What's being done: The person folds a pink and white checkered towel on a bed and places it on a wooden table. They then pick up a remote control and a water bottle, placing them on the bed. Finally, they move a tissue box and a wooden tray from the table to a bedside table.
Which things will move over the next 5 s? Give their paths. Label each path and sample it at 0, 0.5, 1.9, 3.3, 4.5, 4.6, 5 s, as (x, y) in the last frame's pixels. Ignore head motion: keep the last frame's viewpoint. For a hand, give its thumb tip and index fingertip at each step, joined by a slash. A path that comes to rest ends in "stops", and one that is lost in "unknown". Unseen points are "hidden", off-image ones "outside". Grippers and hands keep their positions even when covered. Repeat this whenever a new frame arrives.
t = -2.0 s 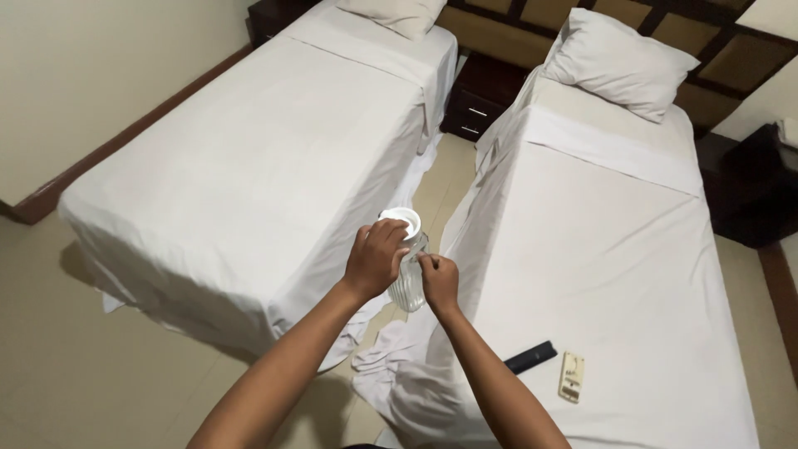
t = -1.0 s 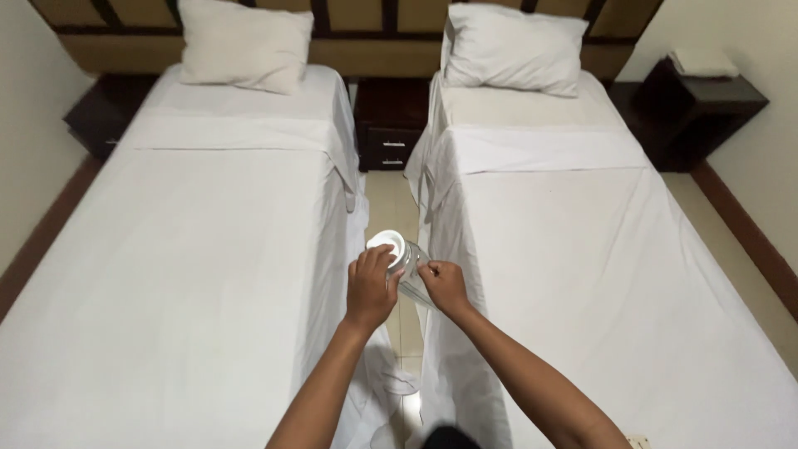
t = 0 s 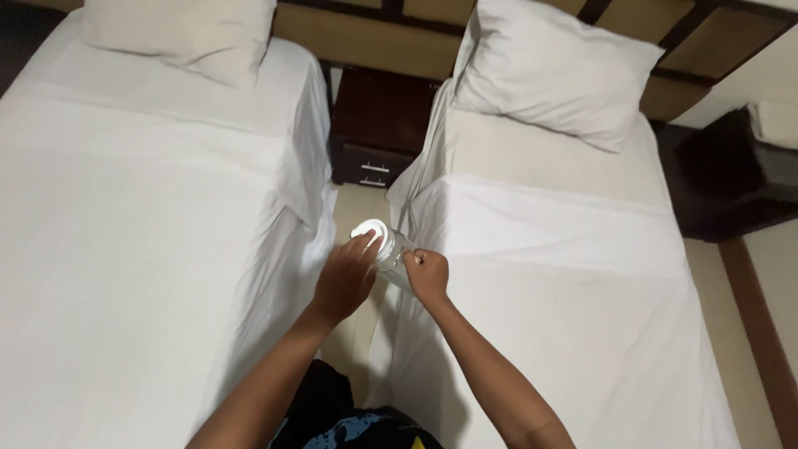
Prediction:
clear glass pitcher with white lid: (390, 254) (421, 155) (399, 83) (382, 84) hidden hidden hidden
left hand: (375, 268)/(378, 235) (406, 154)/(415, 132) (389, 84)/(395, 79) (397, 87)/(415, 71) (344, 408)/outside (335, 427)/outside outside
right hand: (406, 251)/(411, 266) (436, 156)/(439, 172) (406, 94)/(408, 106) (401, 96)/(411, 91) (344, 427)/outside (332, 444)/outside outside

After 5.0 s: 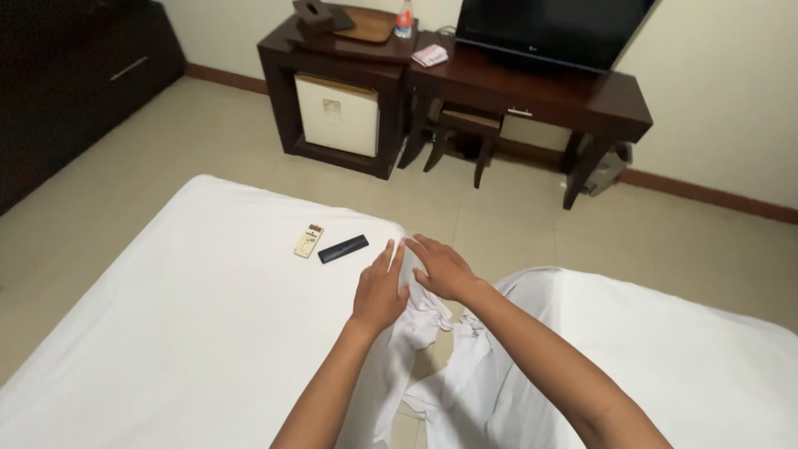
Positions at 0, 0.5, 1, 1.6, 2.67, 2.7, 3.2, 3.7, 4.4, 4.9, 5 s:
dark brown tissue box: (322, 17) (322, 17) (322, 17) (322, 17) (322, 17) (322, 17) (322, 17) (322, 17) (362, 15) outside outside
left hand: (407, 291)/(401, 246) (429, 240)/(429, 201) (476, 152)/(486, 115) (496, 85)/(507, 55) (434, 25)/(432, 1) (433, 25)/(431, 1) (419, 28)/(415, 9) (385, 22)/(379, 7) (369, 26)/(361, 5) (358, 5)/outside (357, 1)/outside
right hand: (416, 276)/(408, 242) (434, 239)/(429, 210) (489, 143)/(486, 122) (504, 77)/(506, 58) (437, 19)/(433, 6) (436, 19)/(431, 4) (420, 17)/(414, 3) (400, 38)/(398, 34) (392, 49)/(395, 36) (395, 56)/(397, 44) (396, 57)/(398, 45)

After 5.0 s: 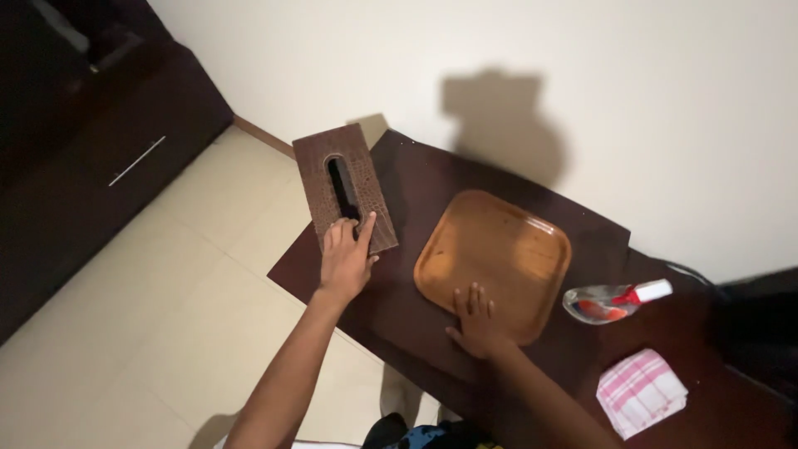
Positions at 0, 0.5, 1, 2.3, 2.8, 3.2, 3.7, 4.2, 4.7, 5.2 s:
dark brown tissue box: (345, 192) (381, 241) (380, 254) (371, 279) hidden hidden hidden (364, 256) (356, 264) (210, 317)
square wooden tray: (494, 266) (494, 266) (508, 293) (460, 257) (397, 264) (386, 259) (410, 245) (435, 241) (450, 236) (341, 220)
left hand: (374, 257)/(369, 213) (383, 303)/(401, 264) (397, 321)/(401, 277) (365, 302)/(349, 279) (357, 307)/(329, 288) (346, 314)/(345, 314) (367, 291)/(356, 283) (408, 335)/(395, 285) (365, 308)/(377, 280) (253, 384)/(238, 329)
right hand: (447, 329)/(459, 289) (441, 344)/(452, 300) (434, 300)/(442, 275) (437, 297)/(429, 273) (395, 342)/(375, 332) (406, 339)/(388, 315) (431, 314)/(414, 284) (449, 288)/(428, 265) (469, 295)/(440, 265) (376, 268)/(340, 259)

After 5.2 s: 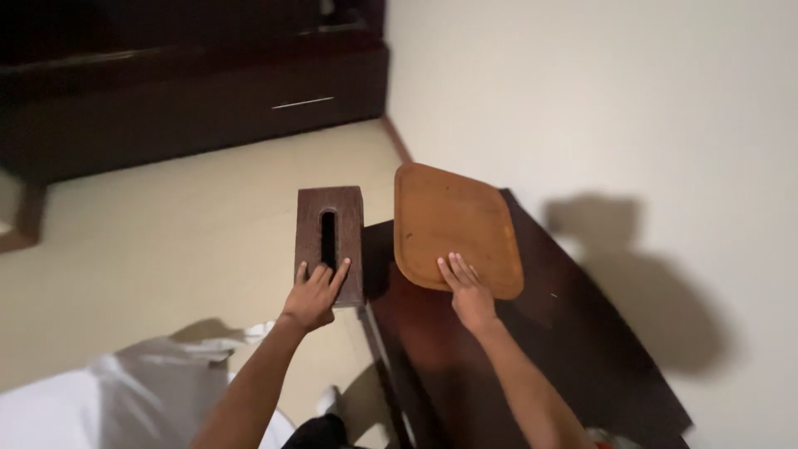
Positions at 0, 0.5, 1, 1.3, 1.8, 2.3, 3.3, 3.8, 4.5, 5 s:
dark brown tissue box: (329, 242) (76, 125) outside outside outside outside outside hidden hidden outside
square wooden tray: (456, 231) (200, 86) (2, 28) outside outside outside outside outside outside outside
left hand: (324, 305)/(344, 258) (228, 284)/(216, 227) (112, 270)/(63, 221) (49, 262)/outside outside outside outside outside outside outside
right hand: (459, 282)/(439, 257) (351, 214)/(318, 200) (222, 167)/(181, 166) (116, 147)/(67, 156) (7, 112)/outside outside outside outside outside outside

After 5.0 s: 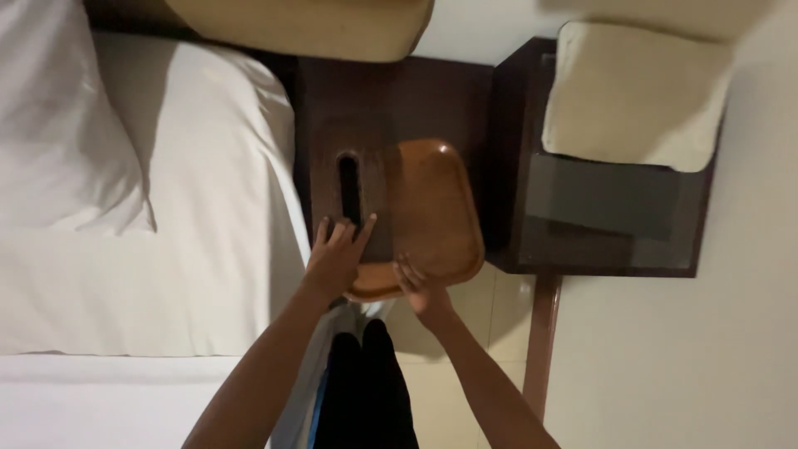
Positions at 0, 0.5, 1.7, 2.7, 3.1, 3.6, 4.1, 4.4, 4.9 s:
dark brown tissue box: (350, 197) outside stops
square wooden tray: (411, 220) (249, 221) stops
left hand: (355, 265)/(371, 214) (317, 326)/(314, 292) (289, 348)/(310, 280) outside outside outside outside outside outside
right hand: (410, 288)/(395, 262) (366, 340)/(359, 315) (338, 343)/(335, 289) outside outside outside outside outside outside

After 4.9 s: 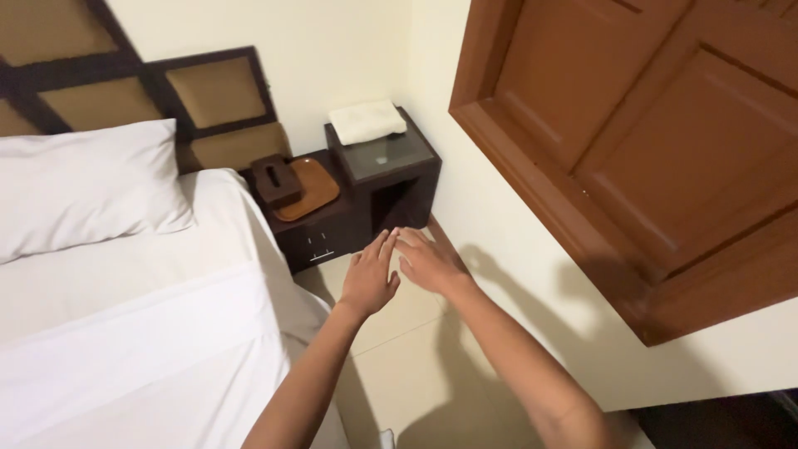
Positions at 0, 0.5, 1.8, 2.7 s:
left hand: (395, 274)/(392, 231) (421, 349)/(411, 299) outside outside
right hand: (402, 261)/(391, 238) (425, 329)/(412, 304) outside outside

